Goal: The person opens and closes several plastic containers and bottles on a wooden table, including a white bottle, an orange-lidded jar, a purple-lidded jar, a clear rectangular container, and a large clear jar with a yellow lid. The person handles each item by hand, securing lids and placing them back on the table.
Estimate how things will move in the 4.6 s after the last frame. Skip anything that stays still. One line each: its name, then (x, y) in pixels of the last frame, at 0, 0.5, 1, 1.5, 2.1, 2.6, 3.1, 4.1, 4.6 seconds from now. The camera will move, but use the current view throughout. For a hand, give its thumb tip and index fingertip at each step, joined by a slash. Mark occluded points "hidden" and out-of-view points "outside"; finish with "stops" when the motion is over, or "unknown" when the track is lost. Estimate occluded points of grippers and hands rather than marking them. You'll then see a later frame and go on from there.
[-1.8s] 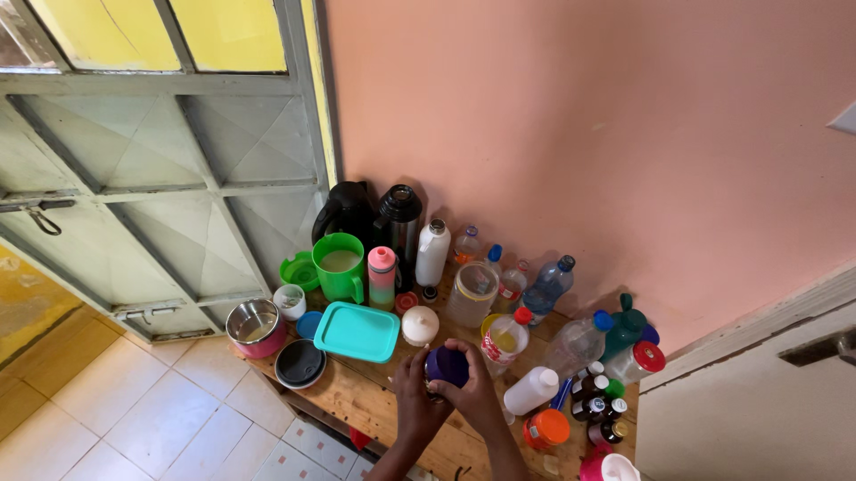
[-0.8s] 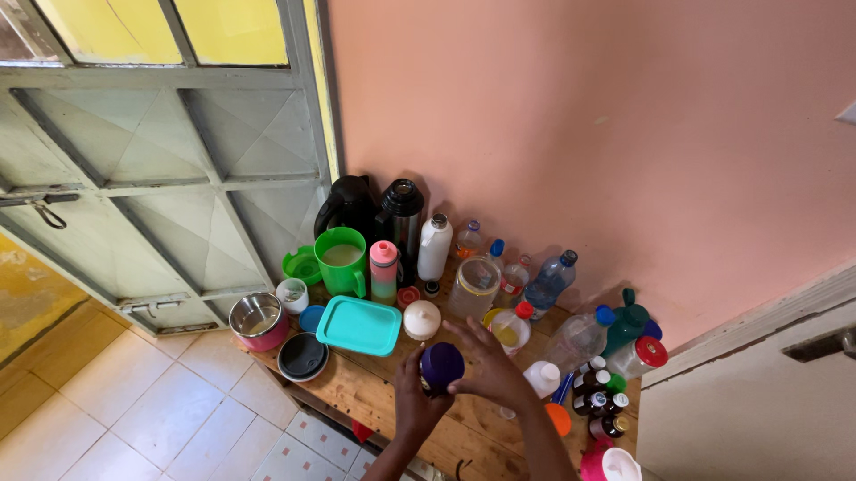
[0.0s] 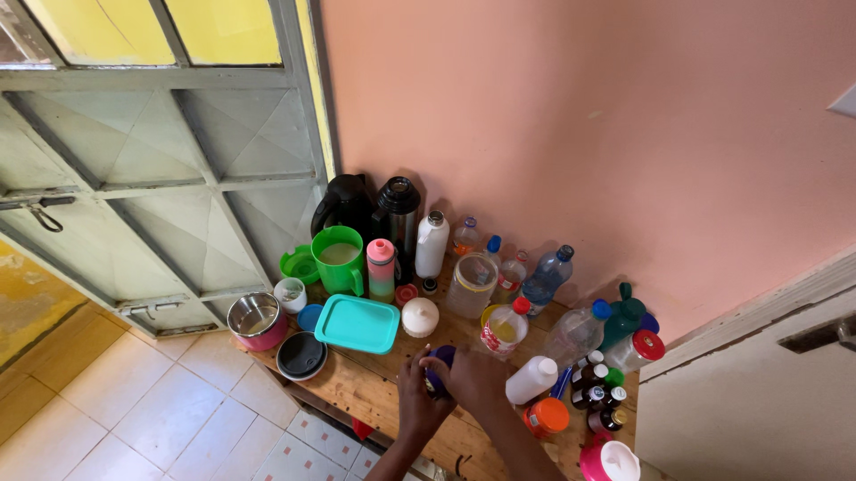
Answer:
dark jar with purple lid: (437, 371) (438, 373) (438, 370) (430, 354) (449, 375) (448, 370) (448, 369) (451, 376) (426, 362)
left hand: (454, 392)/(426, 348) (454, 387)/(422, 347) (454, 385)/(424, 344) (450, 373)/(415, 333) (451, 406)/(450, 345) (465, 393)/(448, 348) (468, 400)/(453, 340) (469, 402)/(453, 356) (392, 340)/(409, 329)
right hand: (423, 363)/(463, 360) (454, 394)/(427, 349) (442, 397)/(436, 338) (424, 369)/(437, 345) (440, 384)/(431, 327) (426, 357)/(438, 324) (431, 381)/(445, 332) (433, 364)/(451, 326) (425, 368)/(430, 335)

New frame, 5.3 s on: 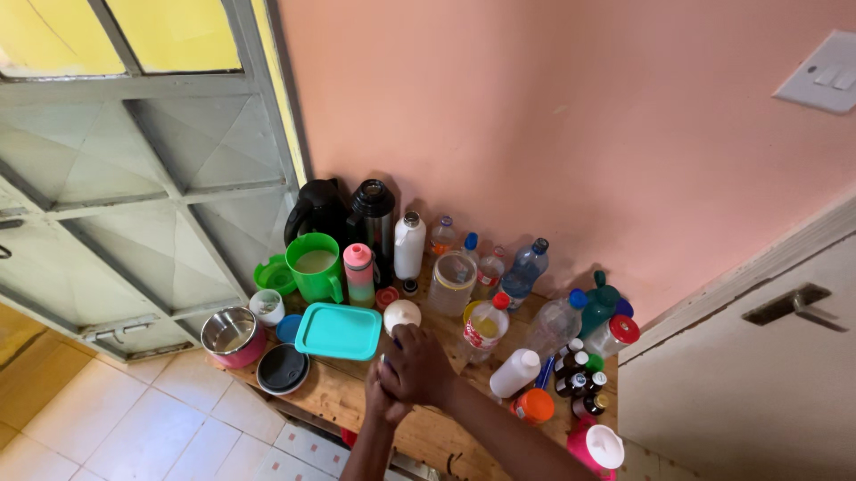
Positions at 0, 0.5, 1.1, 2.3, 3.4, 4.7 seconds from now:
dark jar with purple lid: (396, 373) (389, 387) (388, 380) (395, 372) (390, 385) (418, 396)
left hand: (378, 359)/(397, 350) (387, 353)/(406, 353) (380, 363)/(401, 356) (383, 357)/(408, 351) (389, 360)/(408, 360) (430, 373)/(436, 382)
right hand: (381, 370)/(390, 352) (390, 416)/(373, 399) (381, 401)/(375, 379) (384, 379)/(392, 348) (384, 407)/(378, 387) (417, 438)/(407, 406)

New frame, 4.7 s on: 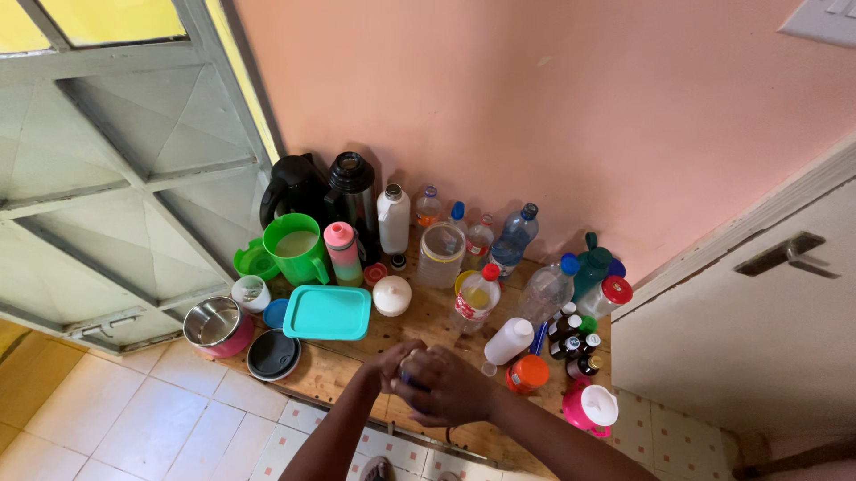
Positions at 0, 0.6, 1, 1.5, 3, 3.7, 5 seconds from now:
dark jar with purple lid: (409, 374) (406, 400) (436, 391) (492, 428) (524, 418) (532, 409) (532, 409)
left hand: (423, 348)/(429, 356) (400, 375)/(422, 385) (401, 380)/(418, 376) (458, 416)/(467, 415) (496, 417)/(491, 402) (448, 405)/(441, 392) (349, 346)/(360, 345)
right hand: (410, 417)/(397, 387) (401, 419)/(399, 404) (439, 375)/(468, 360) (473, 441)/(513, 415) (500, 436)/(510, 422) (446, 409)/(442, 412) (356, 359)/(366, 352)

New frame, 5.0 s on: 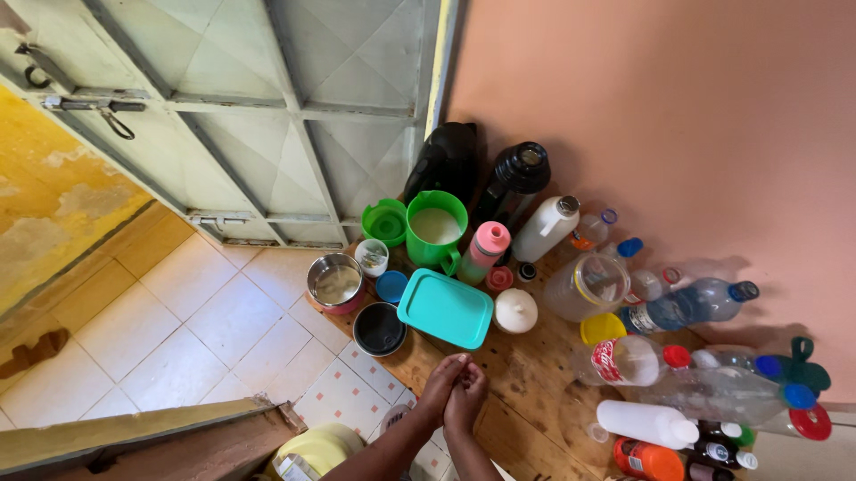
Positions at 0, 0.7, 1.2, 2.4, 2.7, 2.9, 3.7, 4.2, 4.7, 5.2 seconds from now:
teal rectangular lid: (445, 309) (449, 304) (444, 322) (484, 341) (485, 372) (481, 376) (474, 387) stops
clear rectangular container: hidden (446, 312) (442, 330) (436, 325) (436, 324) (435, 323) stops
round white lid with knob: (516, 310) (516, 310) (516, 310) (516, 310) (516, 310) (516, 310) (516, 310) (515, 310) (516, 308) (540, 323)
left hand: (462, 355)/(470, 355) (443, 361)/(435, 344) (412, 335)/(445, 335) (421, 332)/(417, 330) (420, 331)/(418, 330) (422, 337)/(416, 336) (433, 356)/(406, 345) (498, 360)/(475, 313) (503, 323)/(493, 290) (494, 340)/(499, 304)
right hand: (459, 366)/(469, 360) (457, 346)/(456, 333) (428, 363)/(433, 346) (499, 372)/(505, 360) (512, 397)/(511, 387) (507, 399)/(506, 393) (502, 370)/(510, 382) (509, 307)/(538, 298) (506, 312)/(522, 303) (551, 330)/(543, 318)

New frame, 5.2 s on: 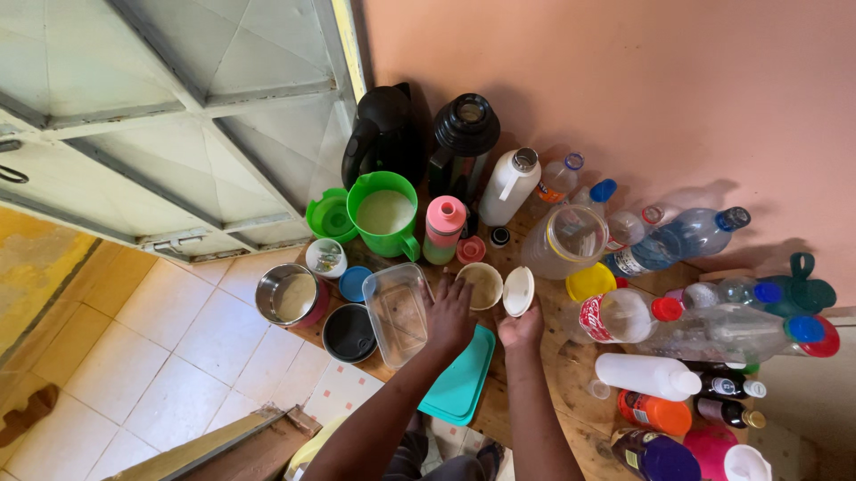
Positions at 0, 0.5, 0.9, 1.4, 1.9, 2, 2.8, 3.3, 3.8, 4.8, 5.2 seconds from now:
round white lid with knob: (518, 291) (489, 301) (482, 309) (495, 309) stops
small white sugar bowl: (479, 286) (452, 281) (452, 288) stops
small clear pump bottle: (588, 202) (588, 202) (588, 202) (588, 202) (588, 202) (588, 202) (588, 202) (588, 202) (586, 210) (643, 186) (651, 191)
blue pump cap with tube: (603, 190) (603, 190) (603, 190) (603, 190) (603, 190) (603, 190) (603, 190) (603, 190) (604, 195) (682, 164) (699, 174)
left hand: (473, 320)/(470, 282) (467, 324)/(465, 309) (466, 323)/(464, 312) (479, 322)/(478, 311) (498, 322)/(506, 292) (506, 319)/(512, 286) (548, 270)/(566, 251) (549, 265)/(569, 242) (556, 250)/(562, 226) (667, 228)/(616, 158) (653, 222)/(640, 151)
right hand: (532, 291)/(522, 279) (500, 297)/(489, 288) (499, 304)/(497, 300) (521, 295)/(517, 301) (516, 316)/(533, 319) (514, 322)/(539, 302) (528, 309)/(541, 295) (565, 281)/(572, 266) (598, 198)/(609, 190) (671, 162)/(691, 152) (687, 176)/(700, 168)

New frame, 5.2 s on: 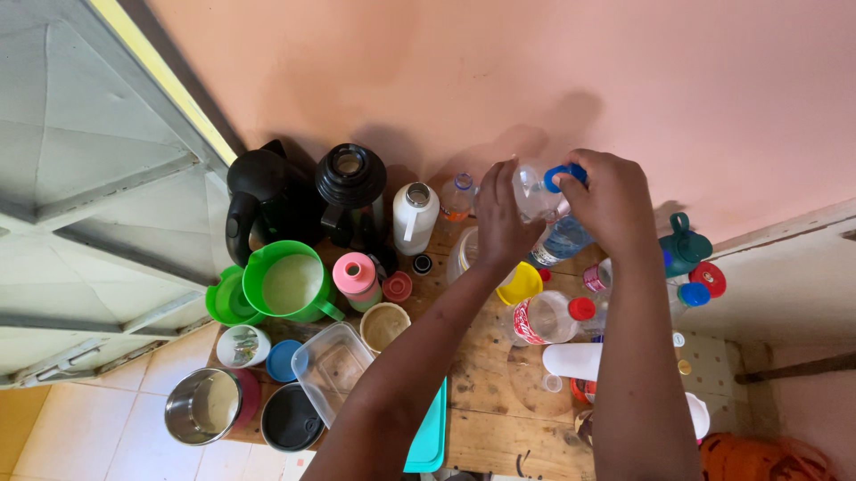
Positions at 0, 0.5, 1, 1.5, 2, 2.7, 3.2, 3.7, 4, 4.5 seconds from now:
small clear pump bottle: (532, 194) (547, 195) (541, 191) (540, 191) (536, 190) (521, 183) (516, 197) (507, 205) (491, 211) (493, 215)
blue pump cap with tube: (564, 176) (577, 180) (589, 191) (578, 191) (569, 178) (568, 157) (541, 166) (529, 174) (547, 169) (593, 141)
left hand: (544, 219)/(512, 159) (558, 225)/(535, 151) (543, 225)/(542, 153) (537, 223)/(543, 153) (535, 219)/(528, 150) (520, 217)/(501, 152) (518, 216)/(508, 162) (513, 228)/(492, 188) (493, 221)/(487, 197) (481, 219)/(487, 200)
right hand: (556, 179)/(565, 168) (551, 179)/(578, 183) (564, 192)/(586, 189) (550, 191)/(576, 174) (545, 181)/(586, 167) (564, 172)/(554, 145) (534, 180)/(529, 161) (523, 186)/(518, 170) (537, 178)/(537, 161) (583, 148)/(584, 128)

